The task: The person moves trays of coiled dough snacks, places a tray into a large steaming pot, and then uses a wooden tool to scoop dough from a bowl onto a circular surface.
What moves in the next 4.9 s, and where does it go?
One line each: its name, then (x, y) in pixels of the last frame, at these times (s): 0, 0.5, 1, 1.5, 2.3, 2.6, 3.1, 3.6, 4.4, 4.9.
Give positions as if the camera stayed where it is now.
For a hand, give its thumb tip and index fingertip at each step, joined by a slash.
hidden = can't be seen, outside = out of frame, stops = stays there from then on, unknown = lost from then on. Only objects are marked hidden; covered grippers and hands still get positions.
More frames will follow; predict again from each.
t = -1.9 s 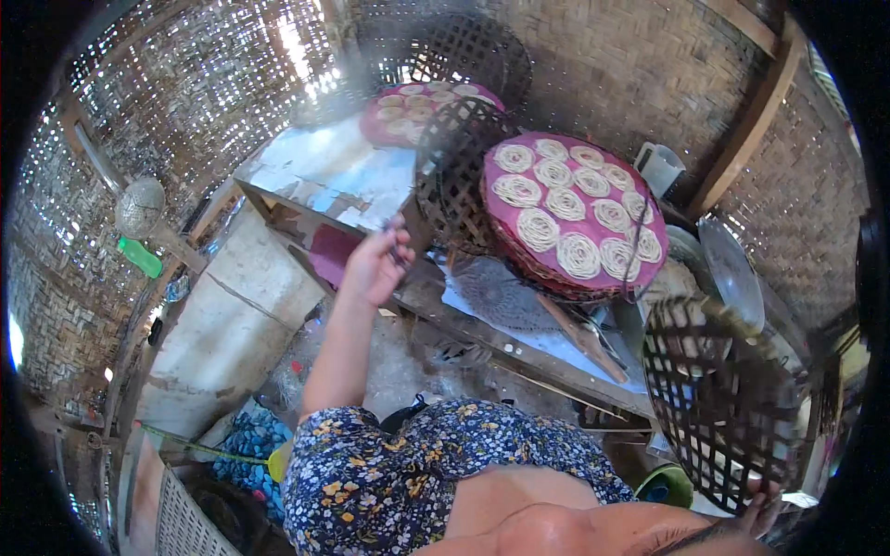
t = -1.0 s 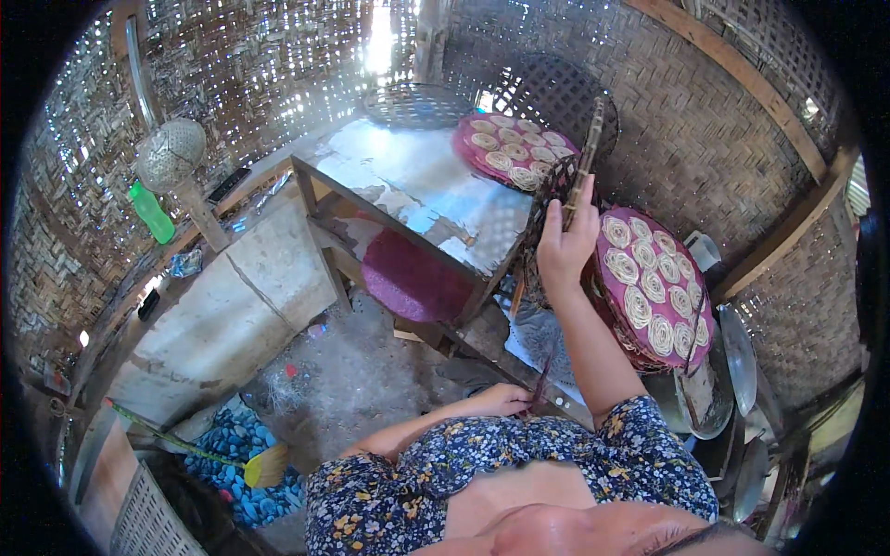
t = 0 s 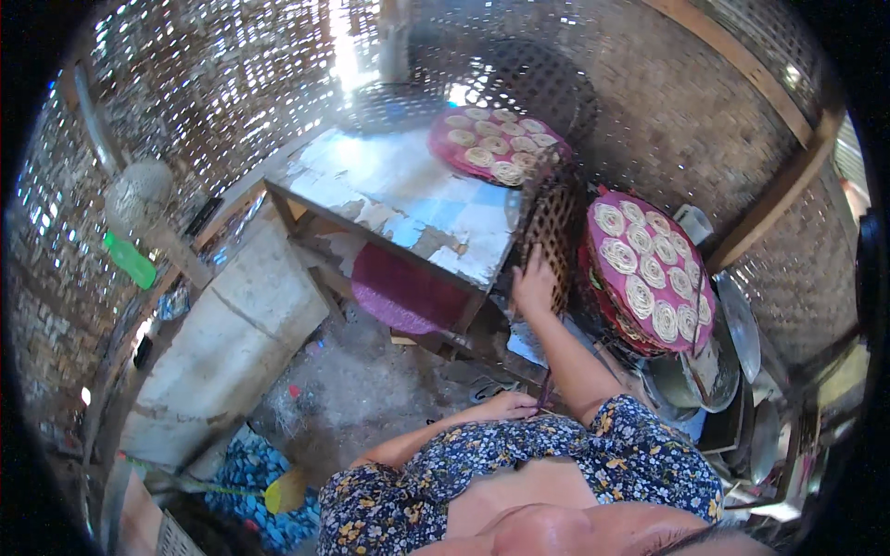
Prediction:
round bamboo lattice tray: (549, 239) (675, 285) stops
small pink cup mold: hidden hidden hidden hidden (367, 150) (367, 150) (367, 150) (384, 163) (459, 71) (510, 111)
small blue cup mold: (512, 117) (512, 117) (512, 117) (512, 117) (512, 117) (512, 117) (512, 117) (512, 117) (512, 117) (546, 160)
thin purple strap: (544, 391) (543, 378) (543, 388) (524, 377) (393, 120) (393, 120) (393, 120) (393, 120) hidden hidden
left hand: (536, 411)/(538, 409) (540, 399)/(545, 396) (547, 408)/(552, 403) (532, 400)/(532, 376) (455, 265)/(437, 220) (453, 276)/(447, 243) (349, 165)/(354, 156) (385, 177)/(387, 169) (450, 107)/(456, 95) (493, 127)/(495, 123)
right hand: (516, 268)/(541, 246) (495, 281)/(507, 247) (485, 295)/(484, 268) (489, 291)/(488, 265) (643, 350)/(656, 335) (643, 348)/(656, 334) (637, 354)/(651, 337) (658, 371)/(668, 361) (639, 364)/(654, 352) (628, 353)/(648, 347)

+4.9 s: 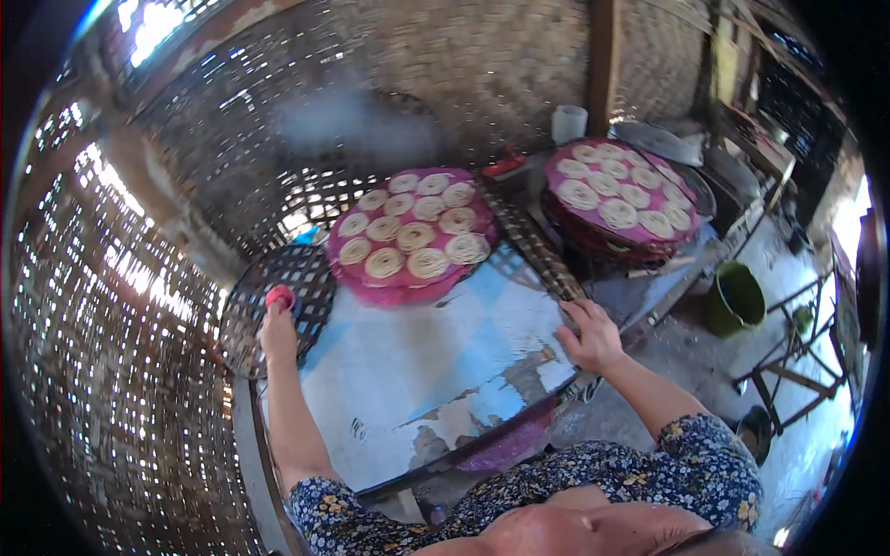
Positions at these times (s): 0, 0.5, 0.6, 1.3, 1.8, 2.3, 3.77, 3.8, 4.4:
stack of pink trays with dough coils: (622, 195) (622, 195) (622, 195) (622, 195) (622, 195) (622, 195) (632, 197) (630, 195) (708, 198)
small pink cup mold: (280, 297) (458, 349) (553, 411) (555, 408) (560, 348) (575, 351) stops
small blue cup mold: (344, 329) (453, 365) (540, 435) (547, 413) (554, 353) hidden hidden hidden hidden
left hand: (288, 321)/(285, 317) (443, 395)/(433, 379) (523, 458)/(520, 442) (549, 413)/(541, 416) (556, 361)/(549, 354) (582, 341)/(573, 351) (616, 171)/(586, 168) (612, 163)/(582, 160) (723, 39)/(683, 17)
right hand: (562, 332)/(568, 305) (564, 327)/(568, 300) (596, 318)/(602, 293) (711, 421)/(711, 412) (710, 447)/(710, 447) (712, 266)/(713, 249) (627, 48)/(627, 61) (629, 46)/(628, 57) (730, 33)/(725, 41)

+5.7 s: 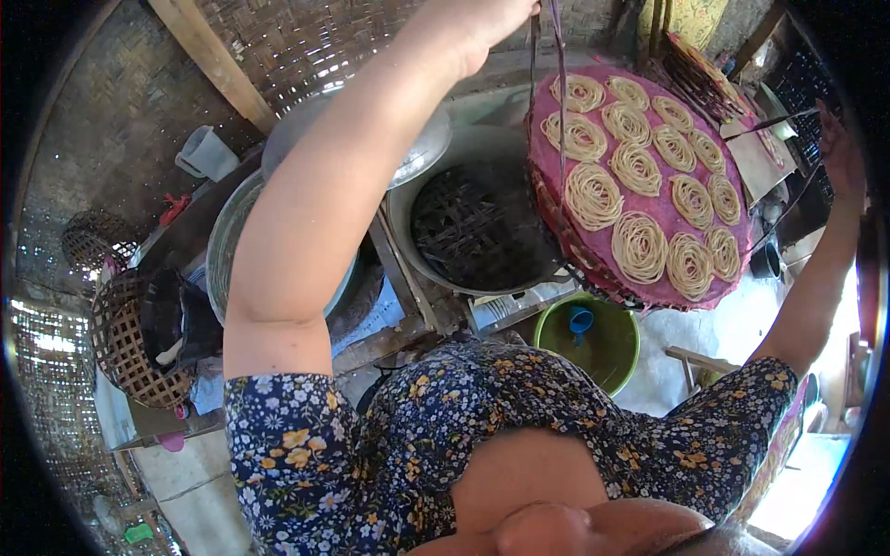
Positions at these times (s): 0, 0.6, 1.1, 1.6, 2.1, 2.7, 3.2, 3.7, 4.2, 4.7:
stack of pink trays with dough coils: (640, 188) (619, 189) (611, 223) (439, 284) (413, 294) (410, 291) (376, 287) (358, 290) stops
dark woven steamer rack: (476, 227) (476, 227) (476, 227) (476, 227) (476, 227) hidden hidden (648, 275) (656, 268) (665, 266)
left hand: outside/(594, 10) outside outside (134, 241)/(145, 226) (157, 279)/(162, 257) (334, 180)/(330, 182) (247, 236)/(257, 219) (199, 254)/(208, 235) (183, 266)/(191, 252) (190, 270)/(202, 251)

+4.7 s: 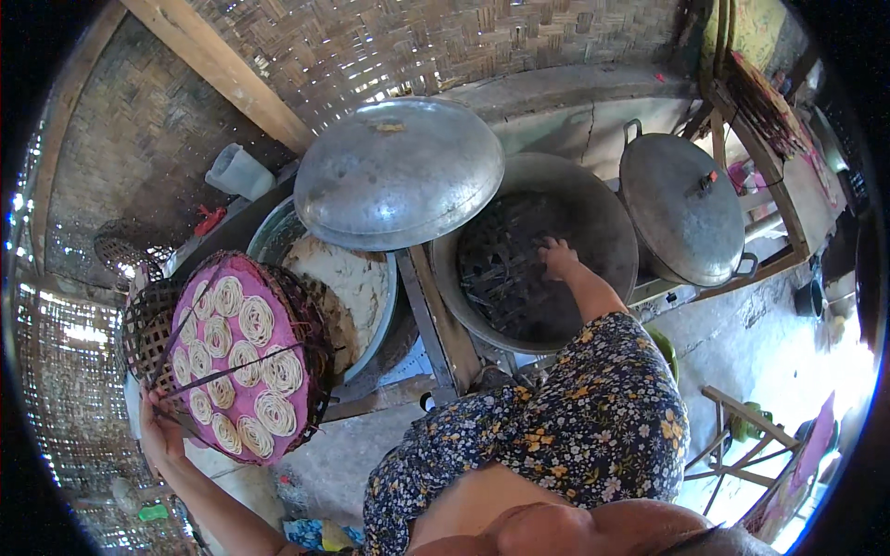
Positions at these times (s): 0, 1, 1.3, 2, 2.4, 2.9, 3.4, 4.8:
stack of pink trays with dough coils: (242, 359) (240, 358) (239, 362) (240, 361) (232, 372) (217, 405) (193, 428) (367, 367)
dark woven steamer rack: (520, 267) (510, 260) (509, 262) (481, 296) stops
left hand: (145, 394)/(146, 377) (140, 400)/(142, 382) (140, 398)/(139, 381) (141, 398)/(143, 378) (144, 390)/(143, 372) (146, 389)/(149, 370) (102, 405)/(100, 387) (183, 215)/(206, 201)
right hand: (548, 277)/(543, 255) (552, 268)/(542, 244) (546, 271)/(547, 247) (568, 257)/(563, 243) (434, 172)/(431, 154) (136, 395)/(151, 375) (55, 306)/(93, 276) unknown

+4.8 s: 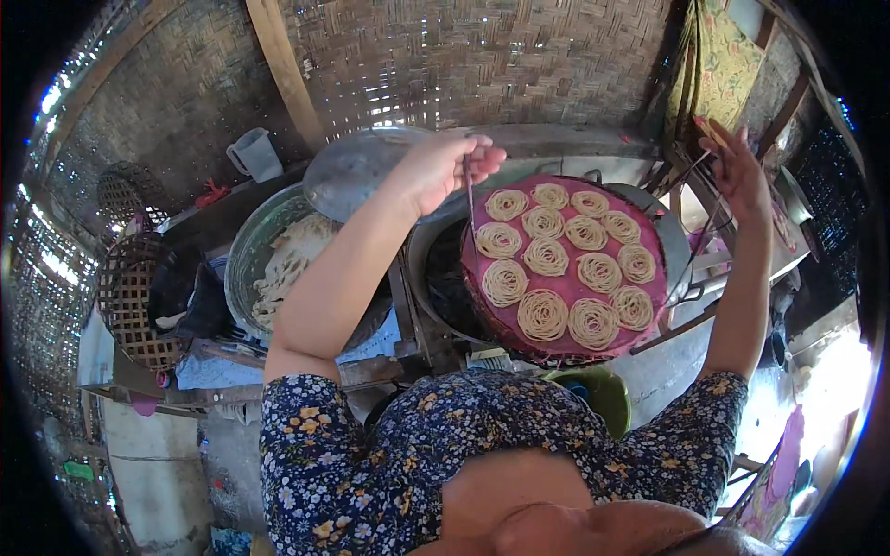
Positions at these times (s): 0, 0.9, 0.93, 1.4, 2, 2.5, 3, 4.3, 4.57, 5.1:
stack of pink trays with dough coils: (563, 267) (531, 281) (531, 280) (515, 280) (494, 251) (498, 261) (502, 259) (474, 275) stops
large domed metal lid: (378, 174) (378, 174) (378, 174) (378, 174) (378, 174) (378, 174) (378, 174) (383, 179) (384, 182) (432, 130)
left hand: (471, 138)/(487, 142) (427, 193)/(440, 195) (426, 193)/(439, 196) (409, 198)/(422, 198) (407, 207)/(417, 205) (423, 235)/(426, 237) (415, 311)/(417, 311) (448, 392)/(454, 364) (451, 379)/(451, 353) (454, 385)/(455, 364)
right hand: (741, 131)/(712, 125) (679, 131)/(655, 135) (677, 129)/(652, 133) (631, 105)/(613, 115) (604, 114)/(589, 124) (604, 137)/(592, 148) (598, 170)/(606, 165) (388, 119)/(397, 105) (392, 117)/(403, 115) (521, 77)/(523, 78)

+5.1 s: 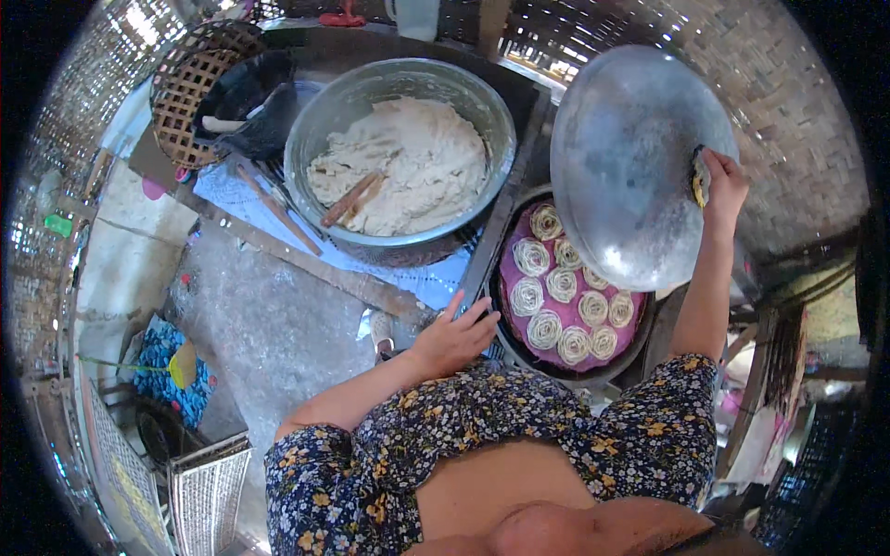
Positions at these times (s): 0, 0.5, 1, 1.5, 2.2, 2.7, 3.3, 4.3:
large domed metal lid: (642, 167) (599, 283) (584, 284) (580, 287) (575, 283) (592, 289) stops
left hand: (479, 349)/(490, 331) (466, 343)/(478, 333) (467, 341)/(482, 330) (466, 340)/(481, 334) (465, 340)/(481, 330) (498, 354)/(511, 346) (267, 324)/(267, 316) (184, 195)/(185, 191)
right hand: (705, 150)/(705, 149) (625, 237)/(632, 235) (589, 250)/(595, 248) (587, 247)/(592, 246) (582, 248)/(586, 246) (620, 254)/(639, 237) (458, 210)/(461, 189) (358, 148)/(369, 133)

